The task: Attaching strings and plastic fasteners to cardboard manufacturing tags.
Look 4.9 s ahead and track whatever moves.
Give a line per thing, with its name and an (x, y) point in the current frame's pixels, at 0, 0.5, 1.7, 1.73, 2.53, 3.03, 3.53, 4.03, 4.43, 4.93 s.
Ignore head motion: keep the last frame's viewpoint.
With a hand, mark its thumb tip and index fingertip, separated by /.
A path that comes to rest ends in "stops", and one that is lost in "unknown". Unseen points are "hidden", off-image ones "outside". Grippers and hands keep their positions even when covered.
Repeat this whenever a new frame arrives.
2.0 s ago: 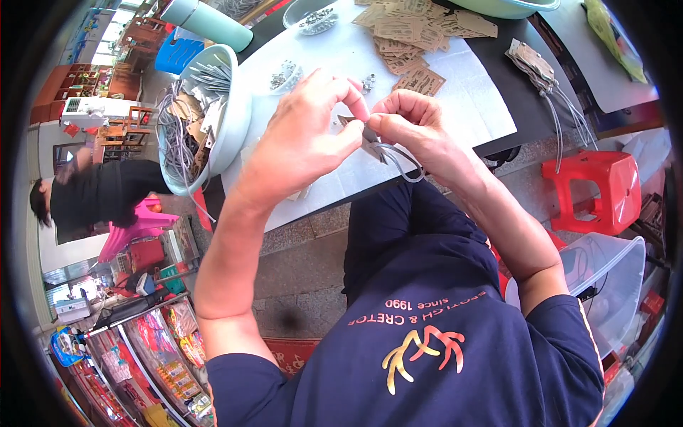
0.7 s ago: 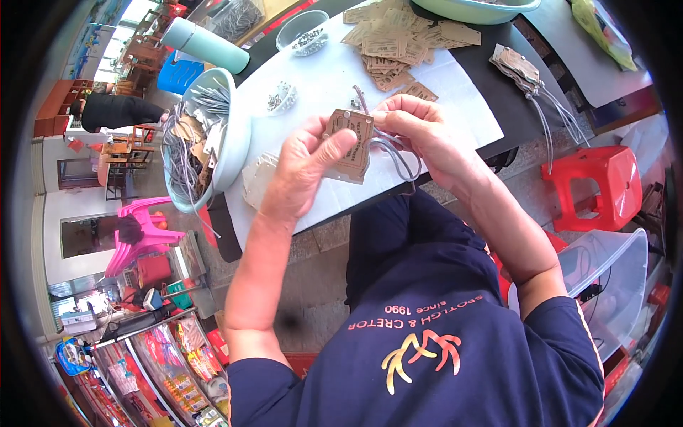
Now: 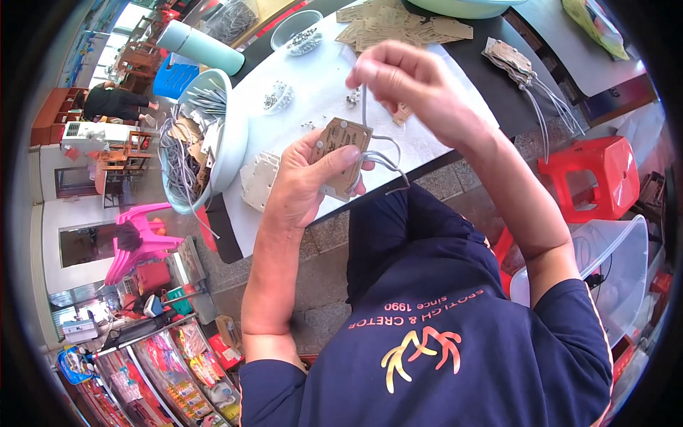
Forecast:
brown printed cardboard tag with grey backing: (341, 157) (347, 170) (348, 172) (348, 172) (353, 173) (354, 177) (344, 179) (349, 183) (347, 181) (343, 183)
grey cord: (384, 140) (386, 110) (383, 149) (384, 149) (373, 136) (374, 136) (391, 144) (392, 131) (394, 126) (372, 143)
left hand: (353, 150)/(360, 135) (356, 162)/(363, 152) (360, 161)/(371, 149) (360, 161)/(371, 149) (361, 165)/(372, 148) (366, 156)/(374, 145) (353, 163)/(363, 147) (367, 173)/(365, 145) (365, 166)/(362, 146) (360, 163)/(352, 149)
right hand: (367, 67)/(360, 79) outside (393, 140)/(389, 148) (393, 140)/(388, 151) (377, 116)/(369, 130) (380, 109)/(368, 122) (462, 106)/(425, 106) (427, 55)/(403, 59) (424, 33)/(401, 29) (392, 146)/(386, 143)

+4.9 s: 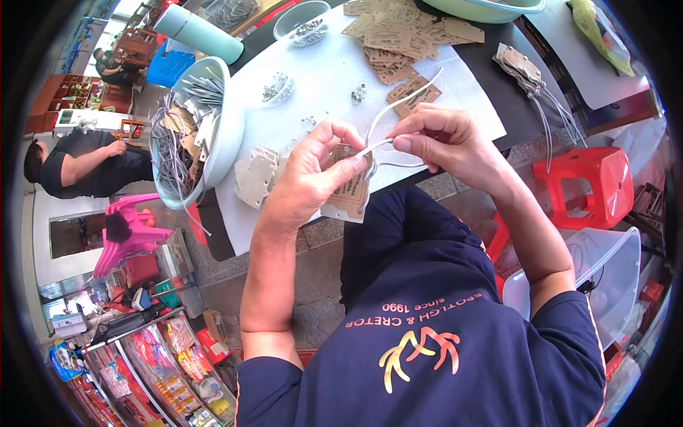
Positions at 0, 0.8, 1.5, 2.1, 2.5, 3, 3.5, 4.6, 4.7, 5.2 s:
brown printed cardboard tag with grey backing: (348, 184) (352, 187) (357, 189) (354, 188) (357, 185) (360, 177) (362, 144) (351, 151) (354, 154) (371, 160)
grey cord: (380, 143) (381, 146) (380, 151) (375, 152) (374, 149) (386, 131) (387, 123) (373, 108) (375, 107) (356, 120)
left hand: (366, 163)/(359, 148) (366, 162)/(360, 151) (370, 164)/(366, 152) (368, 163)/(364, 152) (371, 161)/(366, 150) (369, 152)/(364, 142) (362, 135)/(360, 126) (351, 130)/(344, 125) (352, 129)/(344, 125) (347, 140)/(344, 135)
right hand: (401, 147)/(394, 143) (397, 146)/(396, 145) (390, 153)/(388, 149) (389, 157)/(383, 150) (382, 162)/(379, 150) (381, 141)/(380, 143) (381, 127)/(378, 127) (389, 155)/(401, 143) (380, 169)/(389, 157) (377, 155)/(383, 151)

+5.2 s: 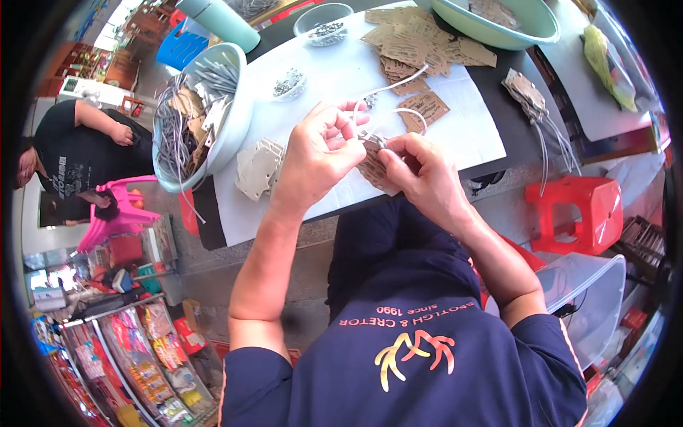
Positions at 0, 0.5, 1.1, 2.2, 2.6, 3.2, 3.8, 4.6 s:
brown printed cardboard tag with grey backing: (378, 165) (387, 158) (389, 152) (407, 150) (401, 160) (384, 175) (379, 179) (366, 182)
grey cord: (368, 126) (376, 115) (369, 118) (391, 117) (384, 122) (390, 133) (383, 133) (378, 139)
left hand: (358, 143)/(356, 138) (366, 138)/(358, 126) (327, 127)/(321, 128) (382, 140)/(376, 124) (384, 136)/(381, 125) (379, 141)/(383, 125) (372, 141)/(376, 127) (365, 147)/(368, 138)
right hand: (384, 161)/(389, 158) (390, 151)/(397, 146) (395, 150)/(405, 143) (417, 145)/(421, 142) (408, 151)/(412, 147) (406, 138)/(403, 141) (404, 134)/(398, 114) (396, 140)/(389, 124)

